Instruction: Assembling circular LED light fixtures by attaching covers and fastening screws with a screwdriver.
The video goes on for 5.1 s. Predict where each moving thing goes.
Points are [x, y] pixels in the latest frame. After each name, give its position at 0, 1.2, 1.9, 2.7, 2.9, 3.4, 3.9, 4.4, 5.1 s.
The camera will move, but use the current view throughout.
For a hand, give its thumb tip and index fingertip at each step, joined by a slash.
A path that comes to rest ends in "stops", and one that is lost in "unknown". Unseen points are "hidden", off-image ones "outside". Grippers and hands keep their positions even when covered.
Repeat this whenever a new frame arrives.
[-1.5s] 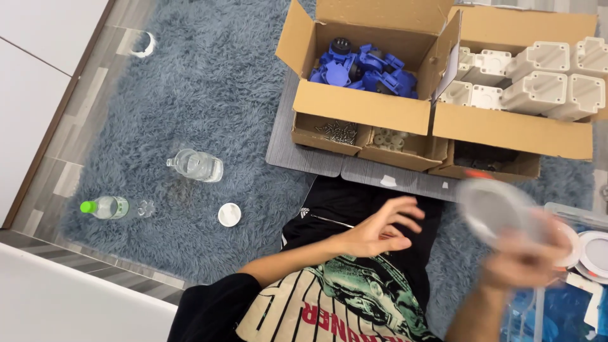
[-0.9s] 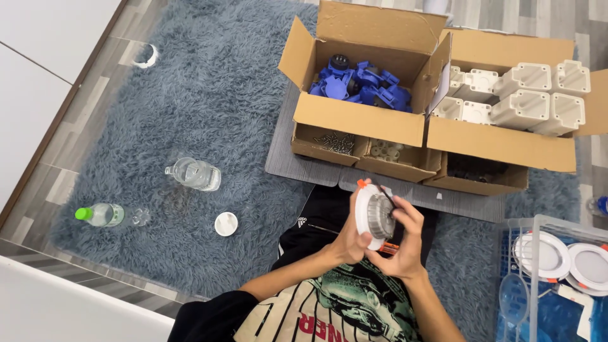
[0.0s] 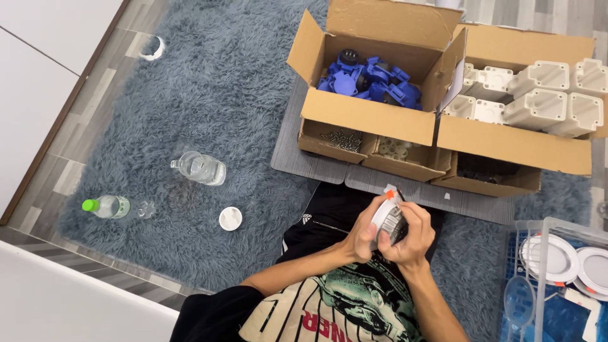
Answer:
grey round LED housing with orange clips: [394, 221] [386, 194] [388, 188] stops
white trim ring: [382, 217] [340, 194] [350, 194] [356, 189] [360, 189] [362, 197] [381, 204] [379, 206] [396, 181]
frosted diffuser disc: hidden [338, 193] [349, 193] [363, 197] [373, 204] [417, 154] stops
left hand: [377, 233]/[395, 195] [320, 184]/[336, 173] [331, 186]/[349, 182] [350, 191]/[361, 203] [357, 200]/[364, 208] [349, 210]/[369, 202] [360, 205]/[363, 197] [357, 205]/[356, 198] [373, 186]/[375, 173]
right hand: [380, 236]/[400, 208] [376, 208]/[394, 185] [382, 207]/[404, 185] [390, 216]/[403, 194] [389, 206]/[397, 196] [401, 191]/[403, 170] [397, 208]/[399, 199] [396, 208]/[402, 199] [393, 222]/[394, 213]

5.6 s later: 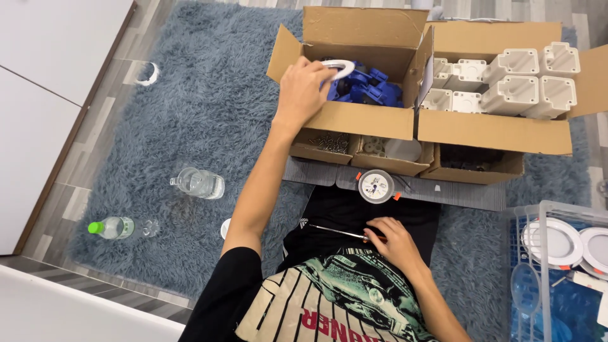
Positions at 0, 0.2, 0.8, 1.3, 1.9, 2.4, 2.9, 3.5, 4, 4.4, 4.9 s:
grey round LED housing with orange clips: [376, 186] [376, 186] [376, 186] [376, 186] [376, 186] [372, 182] [372, 187] [373, 186] [373, 184] [361, 192] [357, 204]
white trim ring: [334, 71] [331, 78] [318, 78] stops
orange-handled screwdriver: [366, 237] [366, 237] [366, 237] [366, 237] [363, 236] [398, 225] [444, 188] [393, 157] [383, 155] [422, 188] [367, 210]
left hand: [331, 80]/[336, 73] [347, 97]/[336, 83] [309, 316]/[317, 312] [372, 327]/[381, 333] [377, 328]/[392, 336] [366, 201]/[352, 169] [378, 206]/[359, 171] [380, 203]/[360, 172] [379, 201]/[359, 170] [368, 208]/[352, 170] [366, 219]/[356, 178]
right hand: [367, 233]/[367, 225] [362, 238]/[364, 228] [361, 237]/[364, 231] [361, 236]/[364, 231] [369, 251]/[370, 236] [419, 244]/[424, 225] [501, 206]/[561, 196] [436, 175]/[464, 157] [419, 181]/[442, 162] [471, 192]/[519, 177] [369, 227]/[373, 210]

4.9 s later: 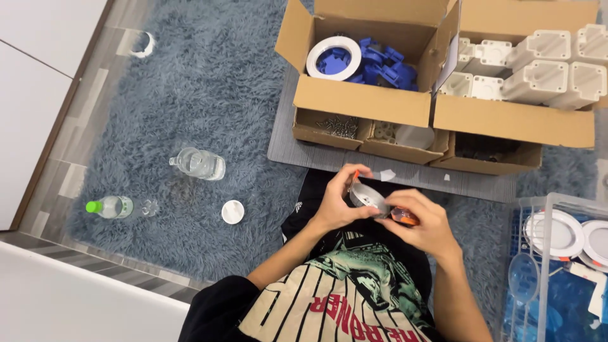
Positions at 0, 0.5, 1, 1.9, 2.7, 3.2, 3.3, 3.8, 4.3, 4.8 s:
grey round LED housing with orange clips: [369, 198] [383, 194] [369, 197] [366, 190] [372, 190] [380, 192] [387, 189] [421, 48] [410, 56] [410, 56]
orange-handled screwdriver: [397, 216] [423, 208] [397, 214] [393, 210] [398, 210] [405, 215] [406, 215] [374, 246] [425, 237] [425, 237]
left hand: [379, 214]/[369, 170] [378, 205]/[360, 180] [371, 205]/[363, 182] [368, 189]/[357, 159] [369, 193]/[365, 160] [385, 194]/[381, 159] [391, 192]/[389, 154] [430, 35]/[419, 4] [377, 276]/[380, 277] [331, 328]/[337, 327]
right hand: [381, 221]/[386, 204] [397, 205]/[413, 197] [377, 210]/[384, 202] [373, 209]/[379, 216] [377, 207]/[382, 214] [384, 209]/[390, 212] [385, 211]/[393, 201] [340, 240]/[345, 211] [346, 237]/[347, 220] [468, 217]/[465, 213]

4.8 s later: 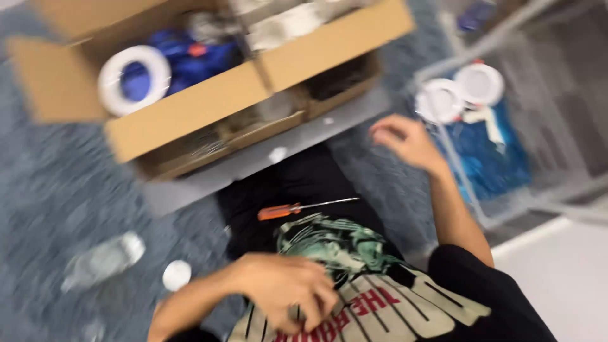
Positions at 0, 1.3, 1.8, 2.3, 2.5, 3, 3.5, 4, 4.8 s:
grey round LED housing with orange clips: hidden hidden hidden [277, 178] [269, 184] [273, 189] [265, 183] [276, 192] [304, 141]
white trim ring: [479, 85] [490, 84] [424, 117] [229, 213] [217, 223] [228, 222] [226, 195] [223, 199] [208, 199]
frosted diffuser disc: [479, 85] [492, 83] hidden hidden hidden hidden [253, 185] [249, 190] [224, 189]
left hand: [301, 332]/[305, 329] [334, 297]/[349, 294] [343, 257]/[355, 246] [298, 204]/[262, 147] [301, 206]/[253, 148] [297, 209]/[260, 152] [242, 183]/[255, 136] [244, 190]/[257, 135] [224, 192]/[238, 144]
right hand: [380, 136]/[376, 134] [511, 93]/[508, 82] unknown

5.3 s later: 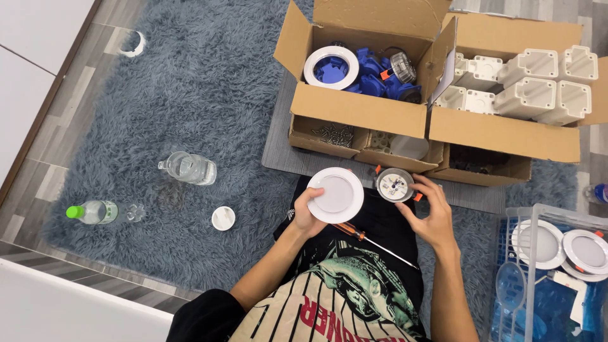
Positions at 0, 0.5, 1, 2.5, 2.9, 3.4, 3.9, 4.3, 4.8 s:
orange-handled screwdriver: [363, 237] [363, 237] [363, 237] [363, 237] [363, 237] [351, 229] [353, 232] [387, 249] [444, 238]
white trim ring: [334, 195] [351, 203] [346, 195] [369, 200] [362, 157] [384, 66] [380, 70] stops
frosted diffuser disc: [333, 195] [353, 203] [400, 180] [385, 143] stops
left hand: [322, 187]/[338, 169] [342, 201]/[356, 188] [336, 192]/[352, 175] [350, 203]/[348, 197] [357, 171]/[355, 162] [392, 92]/[388, 75] [393, 189]/[398, 170] [400, 206]/[391, 166] [401, 202]/[387, 164]
right hand: [397, 203]/[411, 186] [375, 218]/[379, 205] [415, 181]/[404, 179] [394, 198]/[395, 194] [368, 231]/[366, 214] [342, 235]/[337, 213] [348, 240]/[341, 223] [389, 261]/[380, 241] [450, 250]/[469, 222]

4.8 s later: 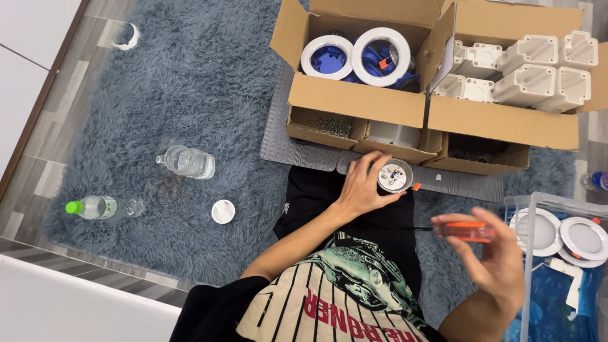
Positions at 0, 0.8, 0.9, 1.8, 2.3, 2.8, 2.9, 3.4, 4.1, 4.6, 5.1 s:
orange-handled screwdriver: [447, 230] [458, 185] [455, 181] [425, 177] [433, 170] [430, 173] [432, 172] [433, 172] [440, 172] [436, 174] [429, 171]
right hand: [452, 242]/[472, 213] [485, 186]/[536, 183] [480, 182]/[528, 177] [433, 181]/[456, 165] [442, 165]/[482, 149] [442, 172]/[477, 155] [443, 171]/[480, 155] [446, 170]/[483, 153] [455, 166]/[510, 153] [450, 173]/[502, 163] [441, 169]/[487, 159]

